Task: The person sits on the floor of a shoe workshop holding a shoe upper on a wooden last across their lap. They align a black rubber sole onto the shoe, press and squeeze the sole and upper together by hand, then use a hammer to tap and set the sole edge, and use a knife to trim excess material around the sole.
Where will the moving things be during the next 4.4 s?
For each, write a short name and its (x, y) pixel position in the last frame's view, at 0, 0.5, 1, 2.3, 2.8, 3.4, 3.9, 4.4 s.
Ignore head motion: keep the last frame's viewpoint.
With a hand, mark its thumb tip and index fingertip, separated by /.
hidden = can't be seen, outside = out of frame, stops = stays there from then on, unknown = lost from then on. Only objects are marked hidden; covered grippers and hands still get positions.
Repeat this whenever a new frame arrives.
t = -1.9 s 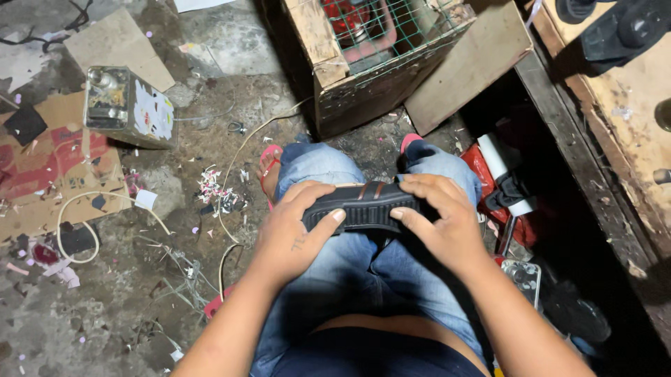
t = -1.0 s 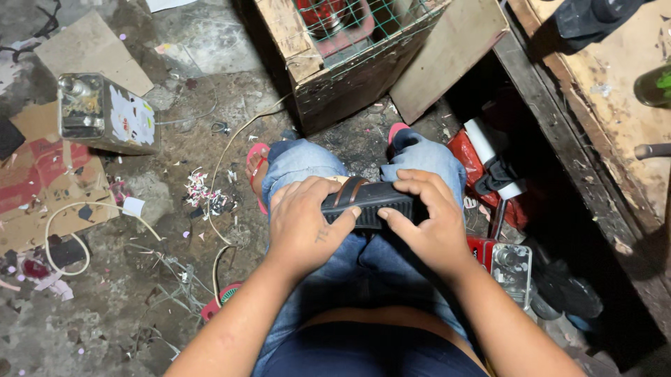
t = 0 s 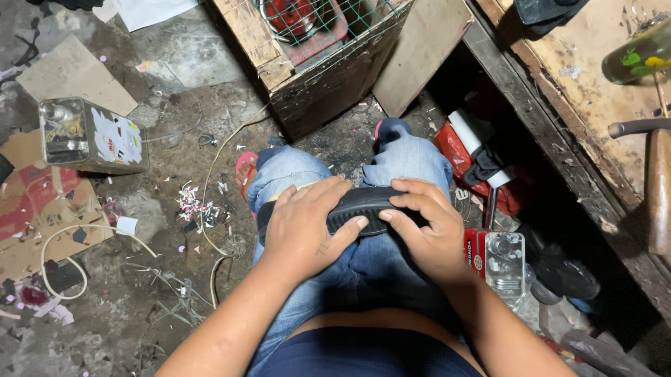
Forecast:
black shoe on a wooden last: (346, 212) (345, 215) (345, 217) (336, 214) (331, 218) (327, 174) (338, 195) (343, 205)
left hand: (359, 224)/(348, 187) (366, 219)/(349, 194) (365, 225)/(348, 198) (331, 232)/(314, 196) (309, 252)/(291, 207) (257, 207)/(267, 190) (341, 287)/(337, 264) (339, 230)/(333, 197)
right hand: (386, 216)/(395, 203) (384, 218)/(397, 196) (393, 219)/(403, 203) (344, 228)/(345, 196) (325, 246)/(324, 197) (322, 247)/(335, 219) (382, 251)/(361, 171) (366, 226)/(367, 196)

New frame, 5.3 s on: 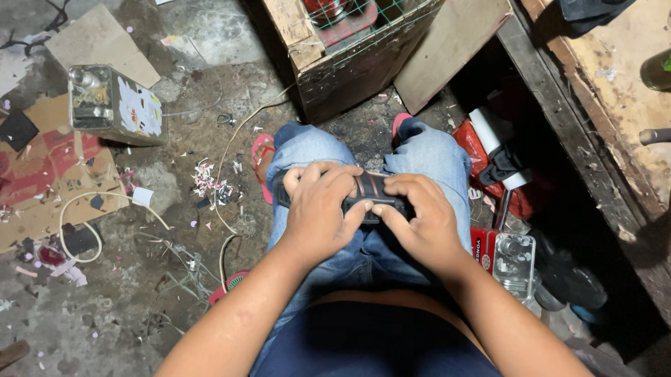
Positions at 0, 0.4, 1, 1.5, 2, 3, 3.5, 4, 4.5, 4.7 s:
black shoe on a wooden last: (356, 196) (362, 196) (365, 195) (365, 196) (357, 194) (360, 192) (361, 196) (361, 196) (353, 199) (346, 205)
left hand: (368, 208)/(353, 195) (370, 210)/(372, 175) (382, 218)/(370, 169) (380, 221)/(373, 173) (382, 227)/(382, 211) (391, 214)/(381, 197) (389, 218)/(375, 199) (388, 216)/(374, 204) (388, 221)/(374, 208) (391, 223)/(374, 211)
right hand: (376, 210)/(391, 189) (395, 220)/(405, 199) (394, 221)/(411, 200) (395, 228)/(419, 198) (396, 226)/(417, 207) (405, 225)/(421, 197) (405, 222)/(419, 210) (404, 224)/(410, 200) (397, 224)/(408, 206) (400, 228)/(414, 180)

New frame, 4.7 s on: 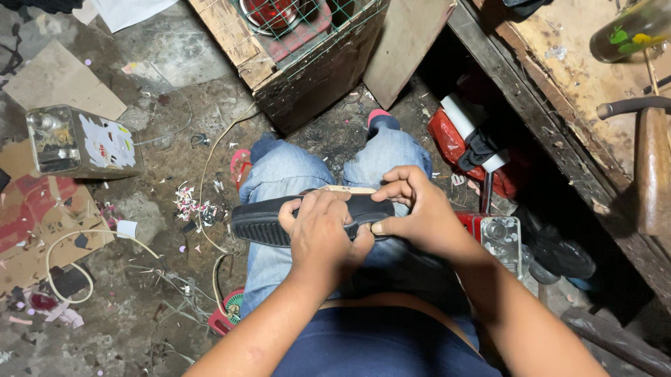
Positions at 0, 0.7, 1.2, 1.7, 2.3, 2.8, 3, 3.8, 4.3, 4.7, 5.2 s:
black shoe on a wooden last: (320, 217) (332, 211) (333, 207) (332, 212) (336, 209) (318, 212) (310, 209) (314, 211) (316, 211) (317, 211) (318, 215)
left hand: (366, 229)/(347, 221) (364, 225)/(351, 212) (340, 226)/(335, 185) (344, 228)/(334, 198) (330, 226)/(318, 181) (309, 231)/(302, 205) (303, 231)/(277, 194) (306, 226)/(296, 199) (308, 221)/(303, 210) (309, 221)/(295, 193) (301, 226)/(287, 205)
right hand: (378, 232)/(386, 182) (376, 228)/(374, 197) (357, 225)/(357, 203) (354, 225)/(365, 196) (360, 221)/(360, 191) (332, 231)/(334, 210) (330, 230)/(329, 207) (331, 227)/(335, 203) (324, 222)/(331, 210) (325, 220)/(338, 186) (313, 230)/(313, 209)

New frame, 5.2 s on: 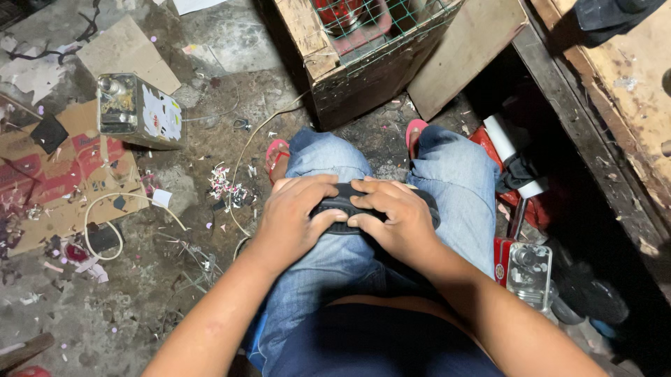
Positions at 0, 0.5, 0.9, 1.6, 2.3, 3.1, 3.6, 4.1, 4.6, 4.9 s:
black shoe on a wooden last: (359, 208) (356, 212) (354, 216) (394, 204) (429, 193) (403, 205) (405, 215) (410, 231) (418, 216) (413, 206)
left hand: (341, 215)/(332, 193) (333, 215)/(322, 202) (323, 219)/(313, 197) (404, 222)/(388, 167) (434, 213)/(427, 148) (417, 236)/(419, 194) (415, 246)/(415, 208) (418, 259)/(422, 203) (420, 242)/(417, 170) (419, 234)/(411, 150)
right hand: (351, 222)/(354, 202) (346, 217)/(361, 197) (338, 217)/(342, 197) (430, 204)/(422, 173) (440, 201)/(451, 161) (424, 214)/(430, 181) (429, 221)/(430, 210) (442, 249)/(472, 187) (427, 237)/(441, 201) (427, 223)/(438, 199)

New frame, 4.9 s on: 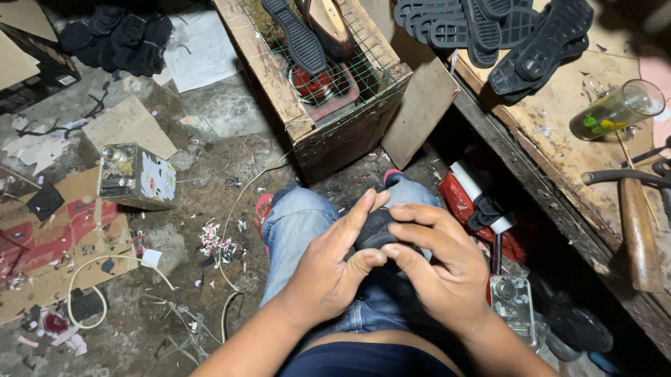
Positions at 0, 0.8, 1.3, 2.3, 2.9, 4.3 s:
black shoe on a wooden last: (377, 236) (381, 250) (345, 256) stops
left hand: (383, 258)/(370, 190) (375, 266)/(382, 225) (315, 266)/(316, 238) (308, 259)/(309, 242) (293, 268)/(301, 250) (308, 255)/(307, 246)
right hand: (392, 251)/(397, 228) (393, 267)/(403, 247) (348, 270)/(353, 243) (326, 273)/(338, 239) (315, 271)/(317, 258) (327, 264)/(326, 243)

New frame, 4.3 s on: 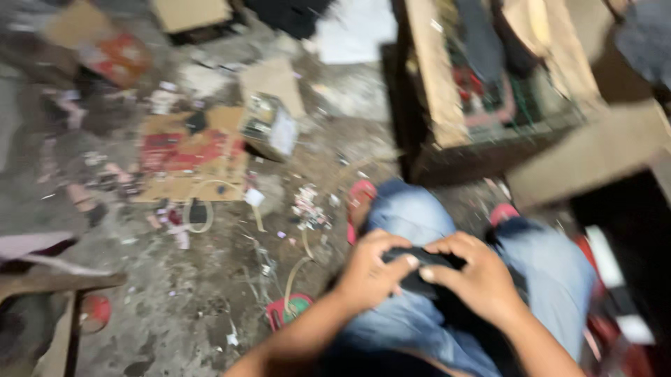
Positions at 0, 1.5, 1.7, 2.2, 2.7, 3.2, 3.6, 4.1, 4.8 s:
black shoe on a wooden last: (446, 275) (504, 277) (465, 269) (434, 268) (448, 271) (463, 257) (450, 259) (450, 269) (449, 267)
left hand: (413, 261)/(412, 251) (442, 276)/(447, 237) (407, 280)/(409, 254) (371, 256)/(371, 230) (377, 245)/(385, 229) (397, 253)/(398, 206) (392, 242)/(395, 216) (409, 280)/(392, 217) (423, 283)/(408, 241)
right hand: (426, 277)/(430, 256) outside/(628, 230) (654, 229)/(579, 216) (544, 298)/(528, 228) (563, 288)/(546, 247) (579, 280)/(541, 244) (559, 293)/(525, 251) (518, 330)/(533, 280) (459, 291)/(473, 263)

